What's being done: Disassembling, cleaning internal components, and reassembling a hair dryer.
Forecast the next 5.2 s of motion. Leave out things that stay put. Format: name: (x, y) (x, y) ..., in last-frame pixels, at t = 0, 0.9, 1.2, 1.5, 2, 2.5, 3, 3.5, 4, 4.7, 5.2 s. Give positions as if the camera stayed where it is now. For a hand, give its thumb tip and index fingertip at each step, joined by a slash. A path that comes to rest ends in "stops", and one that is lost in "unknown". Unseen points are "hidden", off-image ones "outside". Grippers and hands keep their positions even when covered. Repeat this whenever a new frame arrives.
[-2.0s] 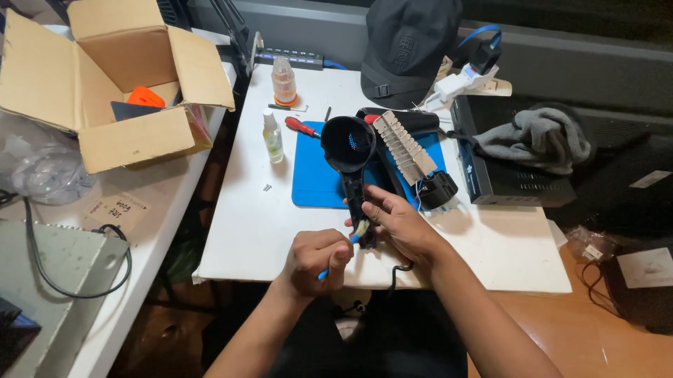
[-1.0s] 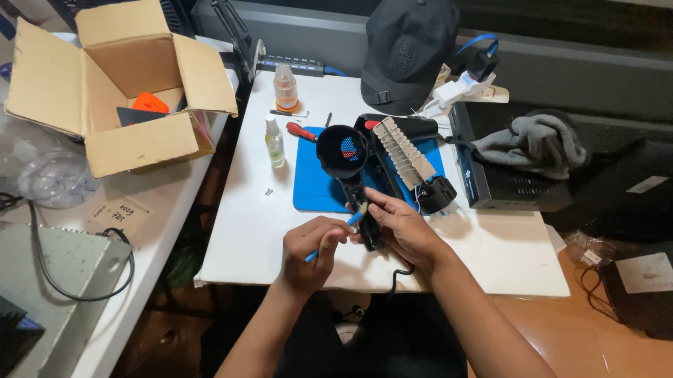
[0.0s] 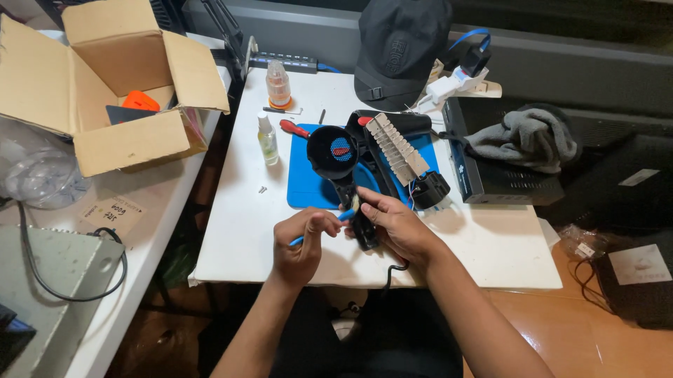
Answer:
black hair dryer rear housing with handle: (340, 173) (332, 177) (332, 179) (333, 179) (331, 179) (331, 182) (327, 180) (328, 185) (331, 182) (336, 180) (339, 175)
small blue brush: (328, 223) (311, 211) (319, 226) (315, 214) (311, 212) (309, 213) (288, 221) (301, 199) (295, 198) (315, 216) (335, 228)
left hand: (317, 211)/(334, 239) (293, 211)/(316, 230) (297, 213)/(316, 247) (301, 209)/(318, 239) (295, 210)/(317, 235) (283, 207)/(315, 231) (268, 200)/(305, 223) (294, 190)/(309, 203) (292, 191)/(310, 208) (294, 206)/(321, 230) (325, 215)/(343, 244)
right hand: (360, 207)/(349, 187) (354, 216)/(344, 193) (356, 214)/(347, 191) (353, 214)/(343, 191) (355, 216)/(343, 195) (357, 216)/(342, 197) (352, 219)/(343, 192) (361, 210)/(347, 193) (361, 208)/(352, 190) (366, 199)/(351, 187) (368, 195)/(356, 181)

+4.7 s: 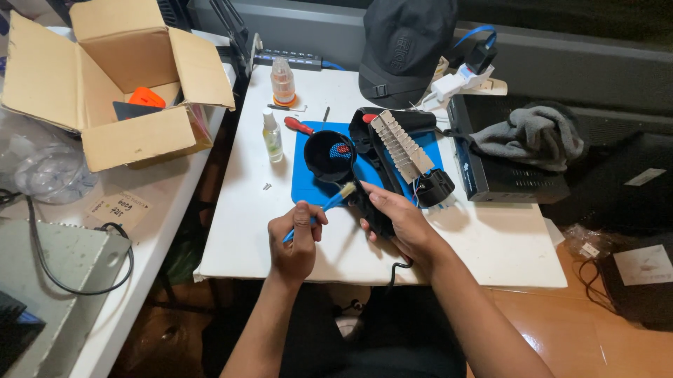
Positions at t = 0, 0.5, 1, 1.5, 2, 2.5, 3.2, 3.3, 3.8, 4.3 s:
black hair dryer rear housing with handle: (341, 176) (343, 172) (345, 171) (335, 182) (331, 186) (330, 190) (328, 193) (328, 192) (331, 189) (330, 185)
small blue brush: (320, 212) (340, 224) (337, 223) (310, 201) (301, 190) (294, 196) (305, 199) (299, 194) (297, 191) (307, 195)
left hand: (299, 202)/(326, 226) (330, 211)/(347, 241) (326, 205)/(345, 236) (288, 200)/(321, 210) (297, 194)/(318, 184) (293, 191)/(311, 189) (299, 194)/(322, 209) (298, 191)/(317, 199) (291, 191)/(313, 200) (303, 190)/(322, 203)
right hand: (370, 196)/(355, 184) (373, 192)/(361, 178) (371, 193)/(357, 179) (370, 203)/(349, 193) (369, 209)/(347, 200) (368, 211)/(347, 207) (365, 209)/(346, 196) (365, 208)/(346, 194) (366, 209)/(349, 191) (365, 206)/(350, 185)

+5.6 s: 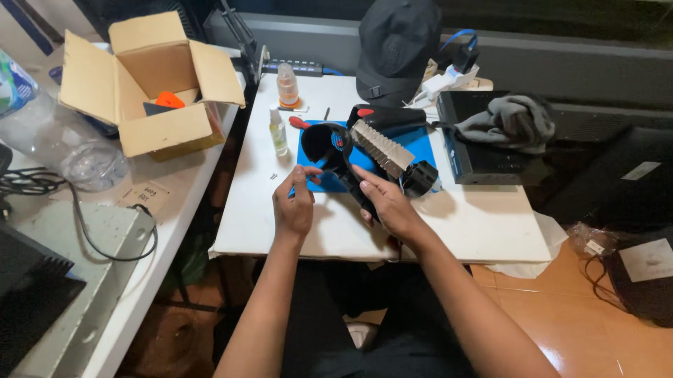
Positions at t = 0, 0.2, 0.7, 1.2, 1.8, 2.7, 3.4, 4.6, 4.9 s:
black hair dryer rear housing with handle: (335, 162) (340, 165) (342, 169) (345, 170) (338, 174) (340, 171) (338, 171) (342, 169) (346, 170)
small blue brush: (303, 181) (316, 179) (316, 184) (317, 184) (303, 186) (310, 182) (311, 176) (315, 190) (310, 182)
left hand: (297, 168)/(321, 175) (301, 173)/(325, 182) (313, 177)/(329, 180) (318, 182)/(325, 175) (300, 180)/(314, 180) (308, 176)/(321, 176) (307, 173)/(322, 177) (311, 179)/(325, 186) (306, 179)/(312, 174)
right hand: (365, 184)/(354, 166) (371, 189)/(360, 170) (369, 192)/(358, 174) (375, 193)/(364, 174) (366, 200)/(356, 181) (369, 197)/(356, 178) (367, 198)/(356, 180) (367, 196)/(356, 175) (369, 196)/(359, 173)

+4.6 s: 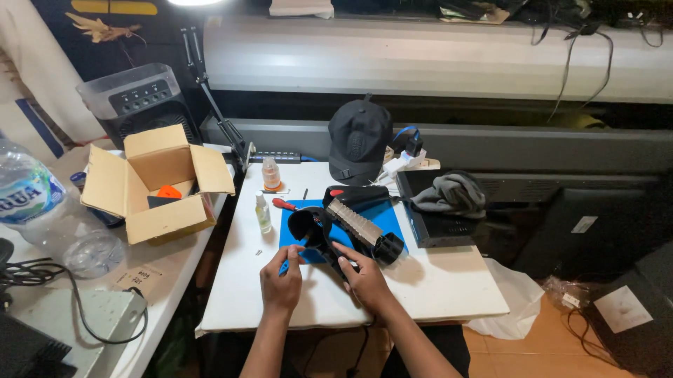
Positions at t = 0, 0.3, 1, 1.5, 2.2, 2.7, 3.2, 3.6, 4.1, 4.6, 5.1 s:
left hand: (292, 247)/(304, 253) (288, 247)/(293, 243) (289, 245)/(303, 250) (287, 245)/(295, 252) (290, 243)/(301, 252) (295, 244)/(300, 249) (292, 248)/(296, 261) (293, 249)/(295, 262) (303, 246)/(308, 242) (290, 245)/(297, 241) (305, 246)/(307, 246)

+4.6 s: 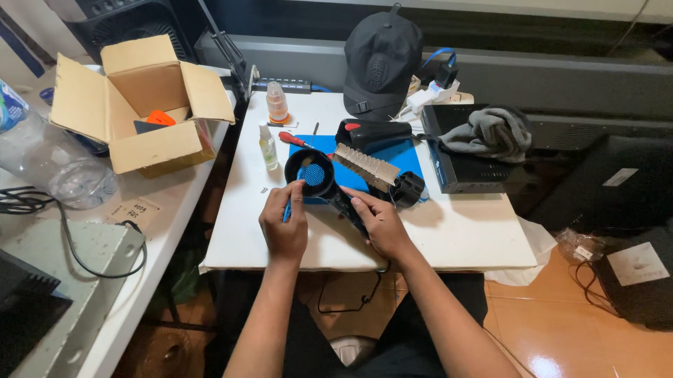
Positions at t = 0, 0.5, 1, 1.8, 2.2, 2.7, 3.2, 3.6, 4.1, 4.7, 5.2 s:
black hair dryer rear housing with handle: (324, 187) (324, 185) (325, 186) (326, 186) (325, 186) (324, 188) (323, 186) (322, 187) (322, 190) (340, 166) (437, 151)
small blue brush: (296, 189) (307, 194) (298, 188) (300, 189) (310, 189) (293, 187) (296, 200) (292, 205) (268, 208) (284, 219) (307, 185)
left hand: (296, 185)/(304, 180) (314, 186)/(316, 187) (302, 186)/(306, 182) (299, 184)/(306, 182) (309, 187)/(318, 183) (285, 186)/(295, 179) (275, 188)/(306, 198) (264, 192)/(297, 208) (243, 202)/(268, 208) (280, 241)/(294, 230) (316, 208)/(315, 197)
right hand: (356, 199)/(340, 188) (358, 197)/(344, 188) (356, 197)/(343, 187) (357, 197)/(344, 183) (338, 219)/(340, 182) (338, 218)/(340, 187) (337, 223)/(339, 187) (339, 225)/(339, 187) (343, 228)/(339, 192) (353, 215)/(362, 177) (423, 197)/(445, 174)

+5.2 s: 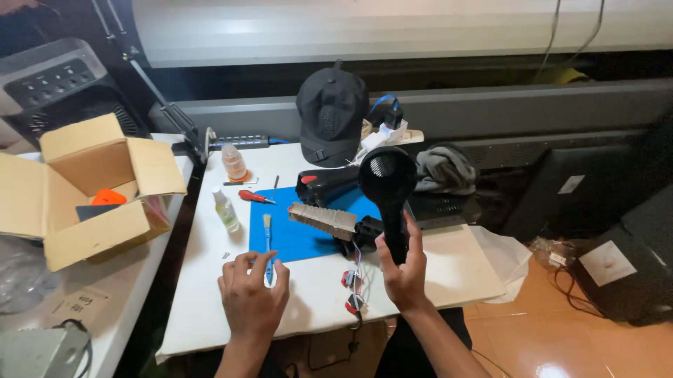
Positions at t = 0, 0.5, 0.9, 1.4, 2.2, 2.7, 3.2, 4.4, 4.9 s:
black hair dryer rear housing with handle: (389, 194) (330, 213) (272, 221) (274, 224) (279, 222) (286, 223) (282, 224) (270, 229) (282, 225)
gray and yellow cleaning cloth: (445, 170) (445, 170) (441, 167) (458, 170) (297, 301) (302, 308) (310, 310) (311, 298) (301, 312)
left hand: (277, 265)/(275, 254) (337, 243)/(348, 235) (274, 248)/(293, 226) (269, 255)/(295, 231) (269, 253)/(293, 251) (274, 250)/(300, 256) (272, 254)/(295, 261) (259, 245)/(288, 259) (273, 253)/(288, 270)
right hand: (381, 242)/(400, 214) (360, 263)/(351, 227) (393, 194)/(407, 177) (491, 124)/(488, 138) (296, 269)/(282, 246) (286, 243)/(292, 241) (294, 269)/(283, 253) (316, 249)/(307, 239) (293, 264)/(287, 255)

